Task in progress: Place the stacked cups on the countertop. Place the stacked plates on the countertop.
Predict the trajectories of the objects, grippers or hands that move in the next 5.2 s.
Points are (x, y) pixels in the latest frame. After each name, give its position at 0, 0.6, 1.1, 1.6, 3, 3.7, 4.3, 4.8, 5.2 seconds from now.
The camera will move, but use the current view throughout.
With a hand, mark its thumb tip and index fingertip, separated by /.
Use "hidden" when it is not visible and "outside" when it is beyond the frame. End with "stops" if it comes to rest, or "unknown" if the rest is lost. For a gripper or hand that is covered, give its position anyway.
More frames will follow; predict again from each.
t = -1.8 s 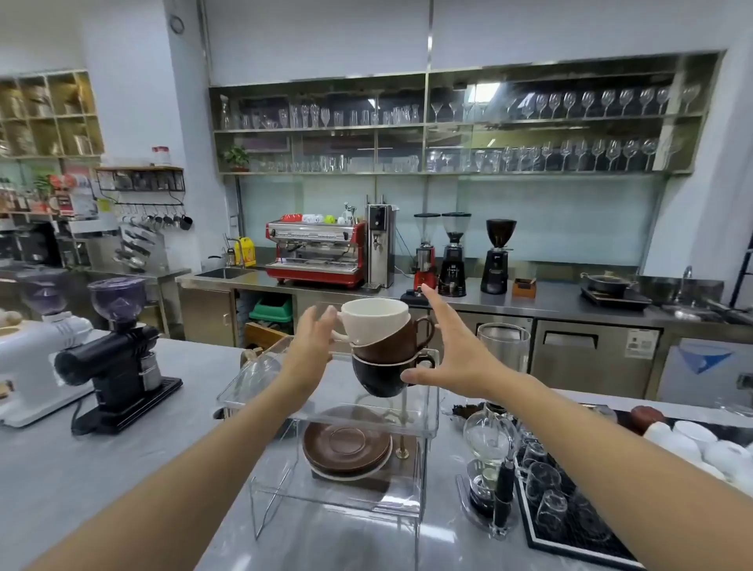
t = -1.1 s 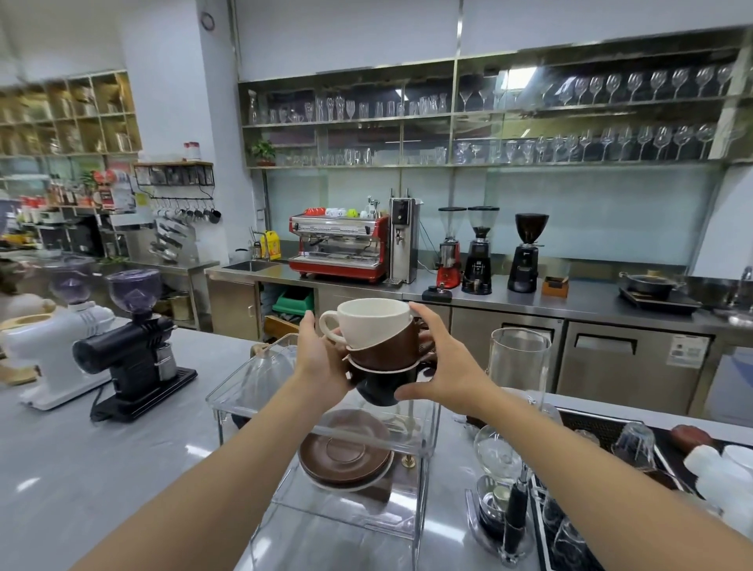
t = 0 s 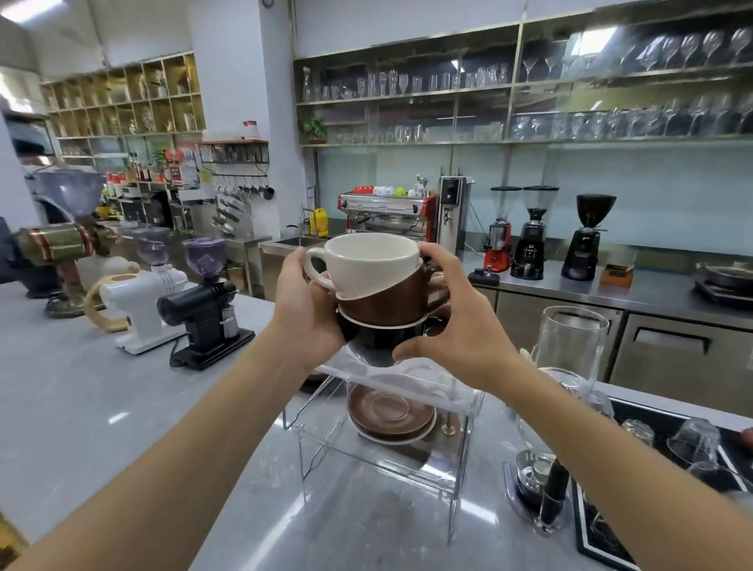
white cup: (371, 263) (269, 420) (280, 536) outside outside (291, 564) stops
brown cup: (386, 303) (279, 488) outside outside outside outside stops
black cup: (380, 341) (277, 527) outside outside outside outside stops
left hand: (308, 247)/(363, 257) (198, 402)/(271, 400) (217, 508)/(275, 517) (224, 543)/(275, 548) (248, 542)/(287, 547) (204, 529)/(234, 518) (275, 435)/(299, 439) (332, 388)/(343, 391) (353, 376)/(360, 377)
right hand: (392, 359)/(415, 245) (289, 559)/(312, 411) outside/(317, 532) outside/(312, 559) outside/(332, 567) outside/(374, 539) (403, 466)/(373, 461) (414, 403)/(405, 396) (427, 396)/(432, 386)

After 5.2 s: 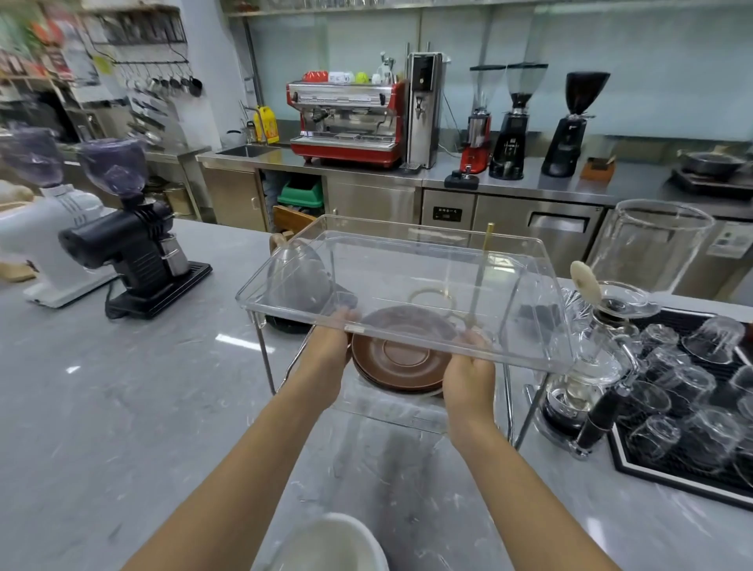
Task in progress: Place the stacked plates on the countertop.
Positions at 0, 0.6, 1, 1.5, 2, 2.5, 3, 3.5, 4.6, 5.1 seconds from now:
brown saucer: (405, 347) (402, 350) (395, 366) (394, 437) (511, 567) outside outside outside outside outside
black saucer: (404, 390) (400, 392) (394, 419) (392, 520) hidden hidden hidden hidden hidden hidden
white saucer: (404, 394) hidden hidden hidden outside hidden hidden hidden hidden hidden
left hand: (357, 314)/(366, 315) (334, 300)/(370, 316) (319, 311)/(358, 324) (284, 370)/(343, 379) (365, 474)/(436, 472) outside outside outside outside outside
right hand: (460, 332)/(460, 317) (457, 329)/(444, 321) (453, 346)/(432, 348) (461, 417)/(462, 383) (615, 549)/(594, 492) outside outside outside outside outside

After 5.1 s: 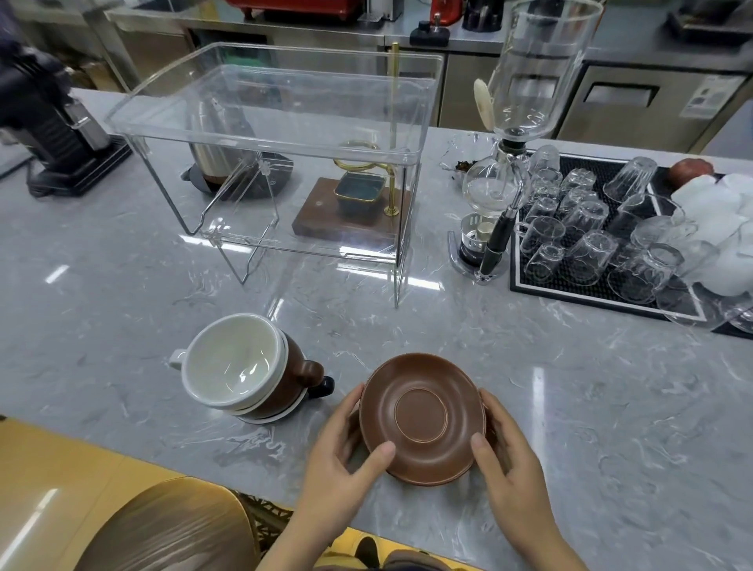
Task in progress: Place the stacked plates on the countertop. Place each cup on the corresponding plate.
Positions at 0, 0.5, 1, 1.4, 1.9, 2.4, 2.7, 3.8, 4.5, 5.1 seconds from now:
brown saucer: (421, 417) (421, 415) (421, 415) (423, 413) (497, 373) (579, 389) (582, 398) stops
left hand: (396, 450)/(366, 391) (417, 474)/(374, 383) (416, 489)/(373, 374) (415, 491)/(374, 371) (479, 437)/(454, 321) (559, 449)/(565, 349) (553, 445)/(562, 372) (551, 427)/(529, 335) (363, 400)/(340, 358) (172, 403)/(186, 404)
right hand: (468, 434)/(479, 393) (427, 489)/(474, 387) (435, 495)/(479, 380) (440, 498)/(482, 376) (512, 459)/(578, 351) (572, 464)/(668, 383) (581, 464)/(665, 391) (597, 432)/(644, 380) (401, 375)/(397, 349) (308, 373)/(299, 348)

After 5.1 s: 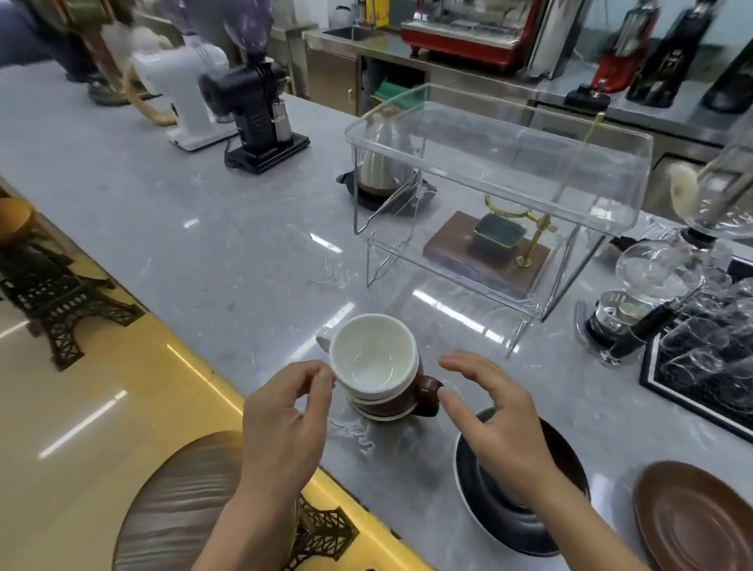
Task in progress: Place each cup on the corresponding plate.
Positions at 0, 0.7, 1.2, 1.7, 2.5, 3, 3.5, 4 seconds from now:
white cup: (373, 356) (374, 354) (376, 349) (439, 329) (592, 383) stops
left hand: (325, 373)/(337, 378) (357, 395)/(333, 338) (355, 390)/(335, 336) (420, 376)/(405, 311) (581, 424)/(569, 372) (575, 421)/(564, 371) (582, 418)/(557, 365) (554, 412)/(540, 355)
right hand: (439, 392)/(438, 366) (376, 399)/(397, 318) (373, 394)/(408, 301) (436, 380)/(480, 288) (591, 431)/(634, 350) (589, 428)/(648, 357) (593, 424)/(653, 361) (564, 425)/(594, 357)

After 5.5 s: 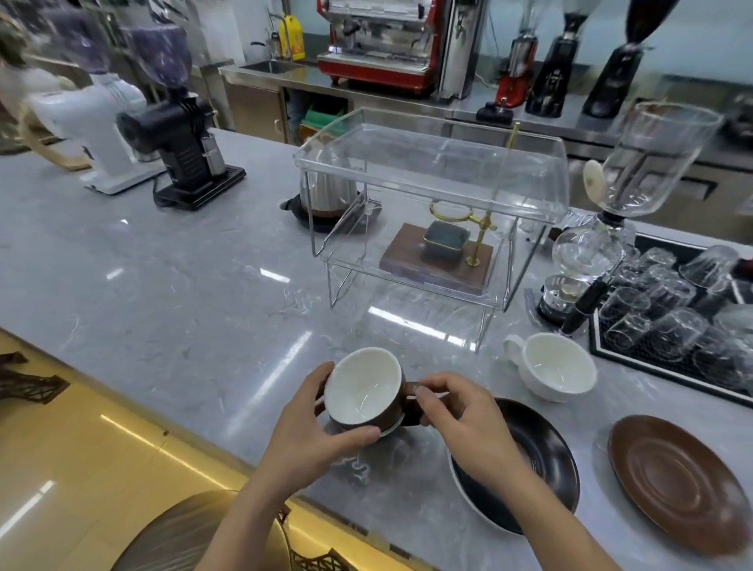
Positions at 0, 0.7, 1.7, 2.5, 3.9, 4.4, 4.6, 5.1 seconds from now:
brown cup: (366, 390) (367, 380) (604, 411) (692, 449) (705, 472) stops
left hand: (381, 436)/(347, 365) (379, 433)/(353, 359) (640, 484)/(616, 380) (733, 522)/(692, 418) (656, 476)/(639, 420) (511, 432)/(495, 382) (439, 426)/(424, 380) (389, 440)/(356, 364)
right hand: (418, 392)/(412, 390) (420, 383)/(412, 388) (671, 443)/(672, 466) outside outside (562, 450)/(556, 420) (509, 439)/(504, 412) (426, 421)/(427, 386)

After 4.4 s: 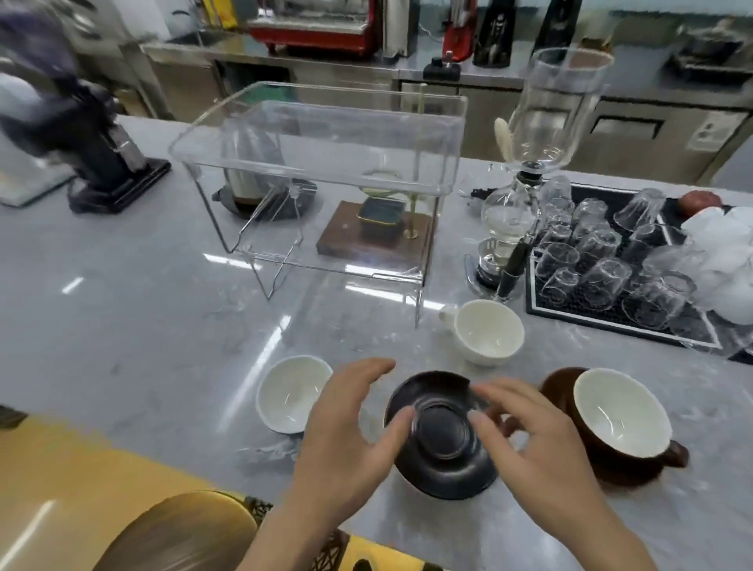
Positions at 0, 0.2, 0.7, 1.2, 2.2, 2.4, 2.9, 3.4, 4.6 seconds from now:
black cup: (294, 394) (294, 394) (294, 394) (289, 395) (417, 396) (435, 404) (446, 415) stops
left hand: (414, 412)/(399, 364) (348, 415)/(332, 371) (311, 433)/(272, 362) (307, 446)/(274, 369) (430, 464)/(403, 357) (449, 475)/(422, 365) (451, 480)/(452, 387) (459, 481)/(448, 383) (428, 505)/(411, 386)
right hand: (471, 420)/(465, 391) (421, 416)/(416, 391) (349, 408)/(351, 372) (344, 398)/(339, 388) (476, 426)/(462, 407) (493, 436)/(481, 419) (497, 447)/(488, 434) (497, 450)/(491, 436) (478, 494)/(481, 405)

